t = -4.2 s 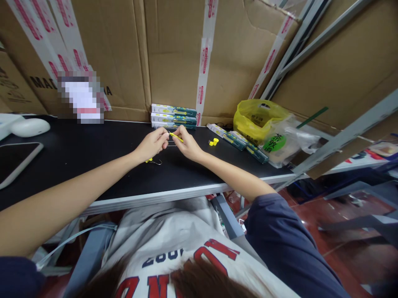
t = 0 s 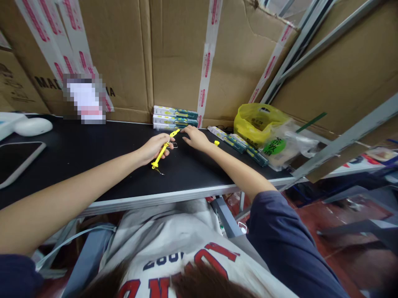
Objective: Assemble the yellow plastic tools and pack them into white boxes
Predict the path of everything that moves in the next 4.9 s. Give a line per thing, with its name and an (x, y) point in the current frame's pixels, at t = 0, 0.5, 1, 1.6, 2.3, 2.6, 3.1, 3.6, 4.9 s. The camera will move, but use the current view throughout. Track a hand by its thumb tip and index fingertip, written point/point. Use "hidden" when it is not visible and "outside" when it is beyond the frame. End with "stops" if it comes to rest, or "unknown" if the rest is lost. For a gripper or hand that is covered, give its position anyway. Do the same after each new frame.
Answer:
yellow plastic plunger rod with wire hook: (161, 153) (161, 151) (161, 152) (163, 154) (163, 151) (162, 150) (165, 149) (170, 147) (181, 131)
slim yellow plastic tip piece: (175, 132) (172, 130) (174, 131) (178, 133) (176, 131) (175, 128) (178, 124) (182, 121) (199, 109)
clear plastic tube: hidden hidden (186, 112) (193, 111) (183, 114) (182, 115) (183, 115) (185, 113) (203, 103)
right hand: (184, 138)/(181, 133) (181, 132)/(178, 128) (183, 125)/(185, 123) (184, 118)/(189, 121) (174, 127)/(179, 127) (172, 129)/(176, 128) (174, 129)/(179, 128) (174, 126)/(181, 127) (188, 117)/(189, 109)

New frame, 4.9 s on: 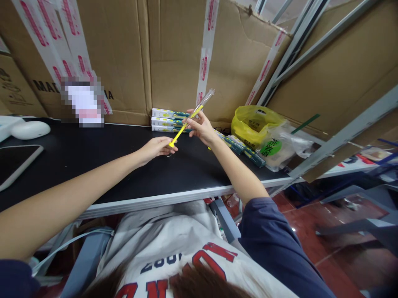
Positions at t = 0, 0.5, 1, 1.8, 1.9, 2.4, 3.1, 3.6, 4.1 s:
clear plastic tube: (200, 106) (203, 106) (202, 109) (188, 119) (188, 119) (187, 118) (185, 124) stops
left hand: (176, 140)/(176, 144) (178, 147)/(173, 147) (173, 142)/(169, 145) (171, 140)/(168, 145) (172, 141)/(168, 145) (171, 142)/(168, 146) (170, 143)/(166, 148) (171, 146)/(166, 140) (173, 136)/(169, 143)
right hand: (186, 120)/(187, 112) (190, 117)/(192, 110) (189, 117)/(192, 114) (172, 130)/(178, 127) (172, 130)/(177, 126) (171, 131)/(177, 128) (170, 134)/(174, 132) (168, 138)/(173, 133) (169, 129)/(169, 137)

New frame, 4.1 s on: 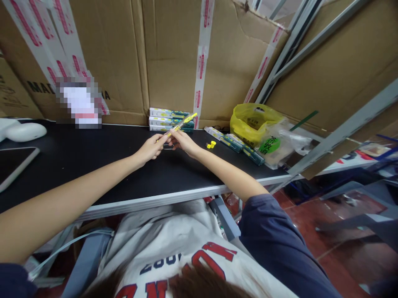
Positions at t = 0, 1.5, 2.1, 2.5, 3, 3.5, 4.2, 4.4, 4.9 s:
yellow plastic plunger rod with wire hook: (173, 131) (163, 134) stops
slim yellow plastic tip piece: (190, 118) (184, 129) (185, 131) (185, 133) (186, 133) (186, 133) (185, 133) (185, 134) (184, 130)
clear plastic tube: (182, 124) (173, 132) stops
left hand: (170, 135)/(167, 142) (160, 133)/(160, 139) stops
right hand: (167, 129)/(167, 137) (206, 145)/(205, 143) (195, 135)/(198, 133) (194, 134)/(196, 130) (193, 135)/(195, 132) (192, 133)/(196, 130) (192, 133)/(193, 131) (191, 134)/(193, 131) (191, 132)/(190, 129)

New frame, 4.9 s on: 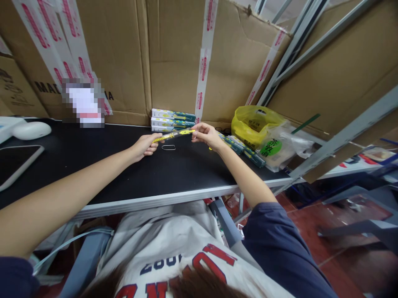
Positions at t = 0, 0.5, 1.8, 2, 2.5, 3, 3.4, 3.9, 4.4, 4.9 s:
yellow plastic nozzle cap: hidden (218, 140) (197, 132) (197, 132) (197, 132) (196, 133) (194, 134) (192, 134) (193, 136) (194, 137)
right hand: (192, 133)/(192, 130) (214, 146)/(212, 141) (198, 136)/(198, 130) (197, 135)/(199, 130) (197, 135)/(199, 130) (196, 136)/(198, 131) (195, 135)/(198, 133) (193, 133)/(198, 136) (193, 128)/(198, 140) (193, 126)/(200, 144)

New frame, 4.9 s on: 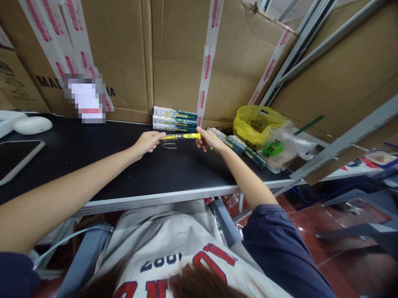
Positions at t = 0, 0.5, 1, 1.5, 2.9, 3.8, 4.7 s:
small yellow plastic end cap: (211, 149) (211, 149) (211, 149) hidden (212, 147) (197, 131) (197, 136)
right hand: (196, 125)/(202, 143) (194, 128)/(196, 133) (193, 132)/(199, 133) (191, 138)/(196, 135) (211, 151)/(214, 147) (195, 134)/(198, 132) (194, 131)/(200, 140)

